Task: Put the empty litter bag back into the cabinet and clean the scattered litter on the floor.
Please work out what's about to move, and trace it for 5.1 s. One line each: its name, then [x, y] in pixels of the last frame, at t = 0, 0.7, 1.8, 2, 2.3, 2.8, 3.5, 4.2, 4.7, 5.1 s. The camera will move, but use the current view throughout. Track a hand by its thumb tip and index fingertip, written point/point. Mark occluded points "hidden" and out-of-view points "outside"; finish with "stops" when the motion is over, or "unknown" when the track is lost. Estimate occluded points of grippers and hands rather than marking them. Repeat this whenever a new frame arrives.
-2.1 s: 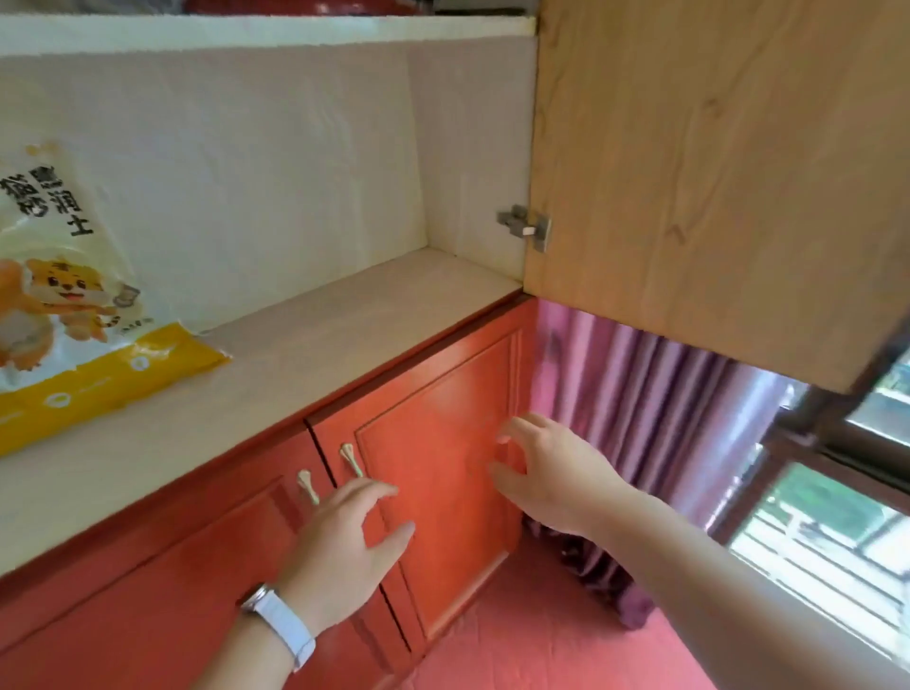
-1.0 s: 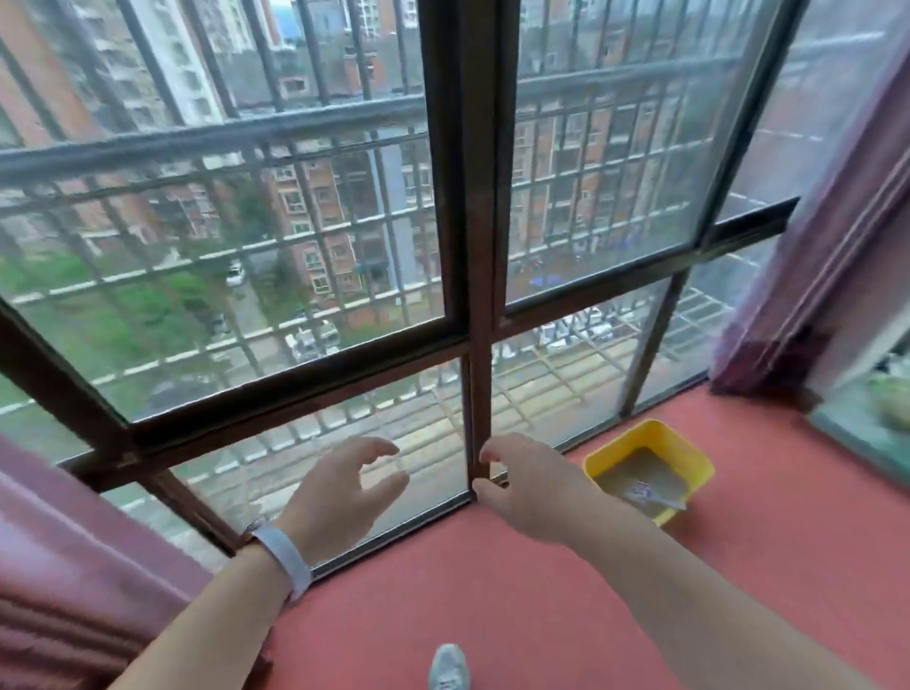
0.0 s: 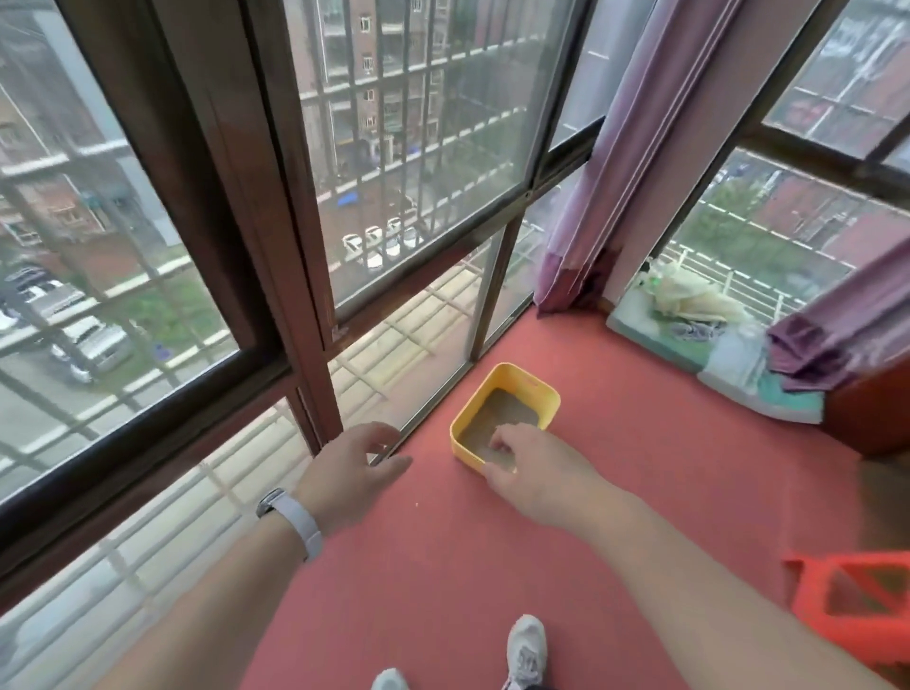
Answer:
left hand: [407, 453]/[401, 435] [489, 423]/[485, 427] [424, 504]/[430, 508] [427, 509]/[433, 512] [429, 519]/[436, 521] [426, 523]/[437, 525] [443, 523]/[449, 522] [438, 530]/[441, 531] stops
right hand: [484, 459]/[491, 447] [539, 432]/[536, 433] [465, 507]/[465, 506] [465, 515]/[465, 514] [461, 525]/[463, 522] [455, 522]/[458, 521] [442, 519]/[443, 521] [457, 518]/[457, 517] [452, 521]/[450, 520] [449, 521]/[449, 521]

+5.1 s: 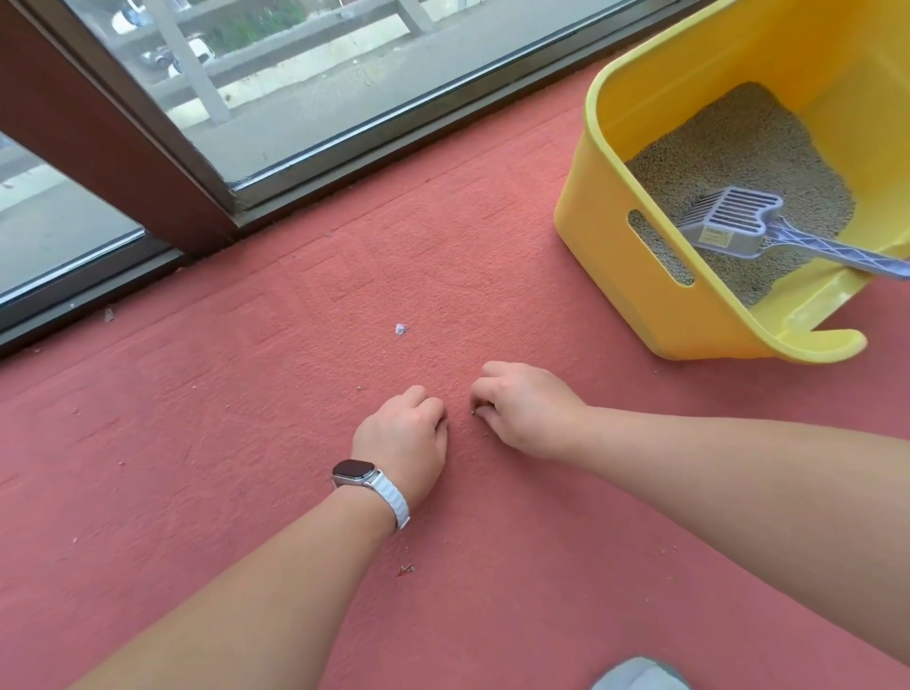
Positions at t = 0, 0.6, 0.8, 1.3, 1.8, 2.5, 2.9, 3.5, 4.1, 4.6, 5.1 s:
left hand: [444, 421]/[436, 432] [472, 408]/[473, 411] [471, 402]/[472, 405] [462, 409]/[459, 412] [483, 434]/[472, 441] [436, 421]/[439, 419] [334, 385]/[339, 386] [355, 396]/[353, 397] [352, 383]/[346, 391] [338, 388]/[340, 390] [356, 378]/[354, 383]
right hand: [475, 406]/[477, 405] [550, 393]/[551, 399] [577, 396]/[576, 401] [535, 375]/[539, 380] [525, 372]/[533, 374] [515, 395]/[519, 393] [491, 387]/[496, 394] [499, 390]/[499, 392] [506, 377]/[510, 391] [509, 385]/[506, 395] [461, 401]/[462, 401]

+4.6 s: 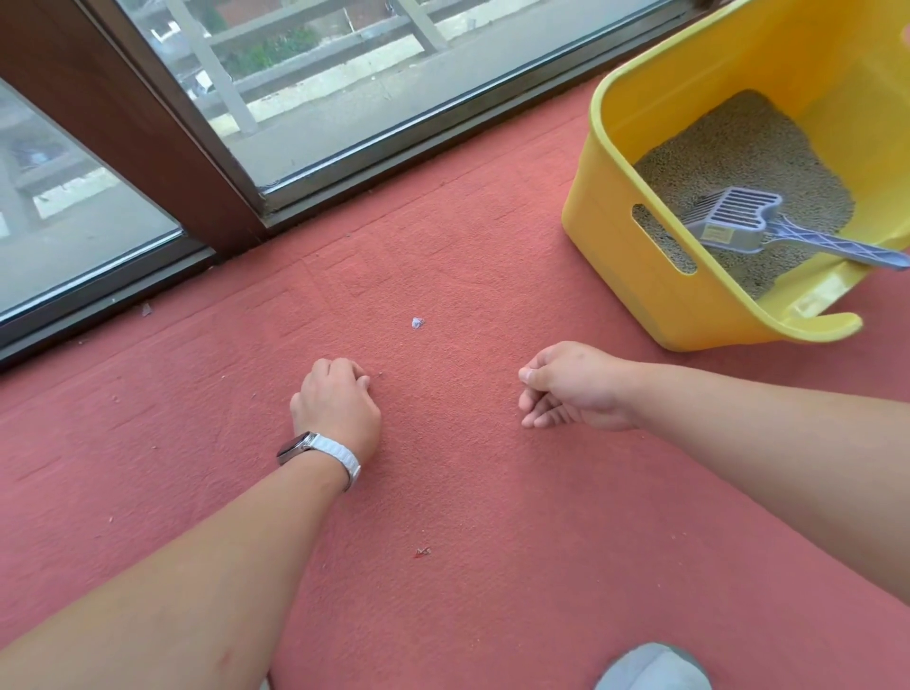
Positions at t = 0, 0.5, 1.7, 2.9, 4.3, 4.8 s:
left hand: [358, 379]/[359, 381] [374, 369]/[372, 374] [374, 378]/[367, 393] [418, 363]/[435, 371] unknown
right hand: [521, 373]/[518, 383] [477, 385]/[478, 383] [499, 364]/[482, 387] [512, 380]/[508, 400] unknown

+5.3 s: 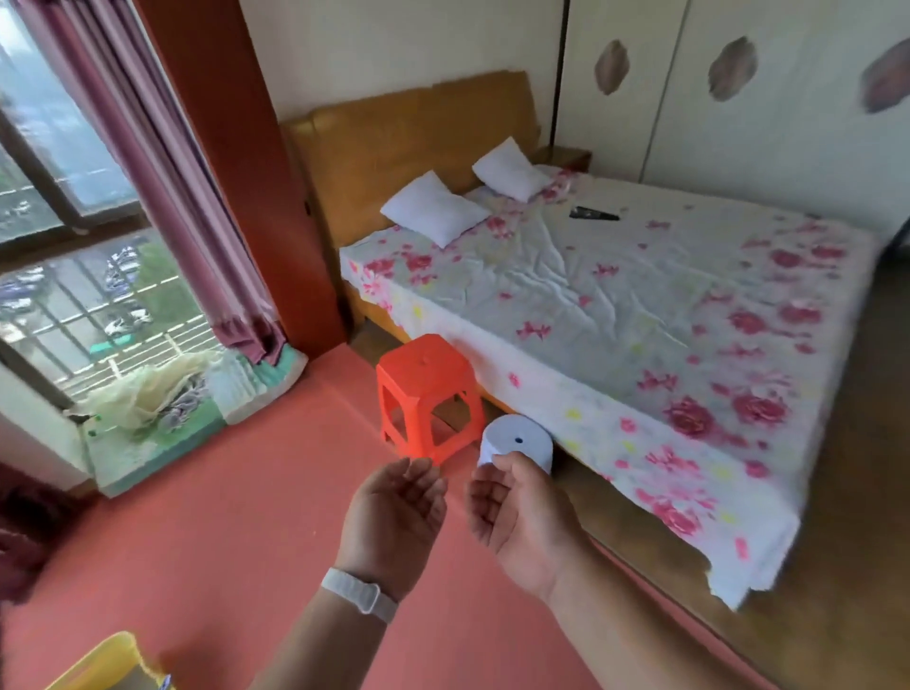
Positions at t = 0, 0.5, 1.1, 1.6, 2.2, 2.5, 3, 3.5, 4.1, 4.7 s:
left hand: [419, 466]/[425, 470] [610, 393]/[608, 393] [760, 316]/[764, 310] outside outside outside outside outside outside outside
right hand: [487, 462]/[475, 473] [677, 414]/[673, 416] [854, 353]/[843, 346] outside outside outside outside outside outside outside

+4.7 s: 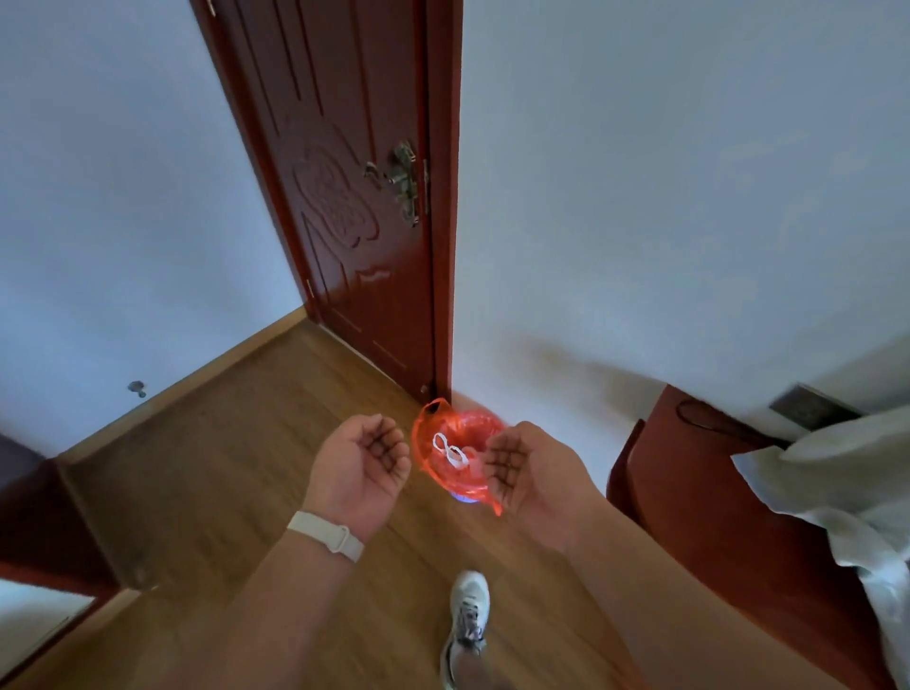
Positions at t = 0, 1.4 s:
left hand: [385, 423]/[392, 427] [474, 343]/[478, 356]
right hand: [497, 443]/[489, 449] [495, 348]/[487, 350]

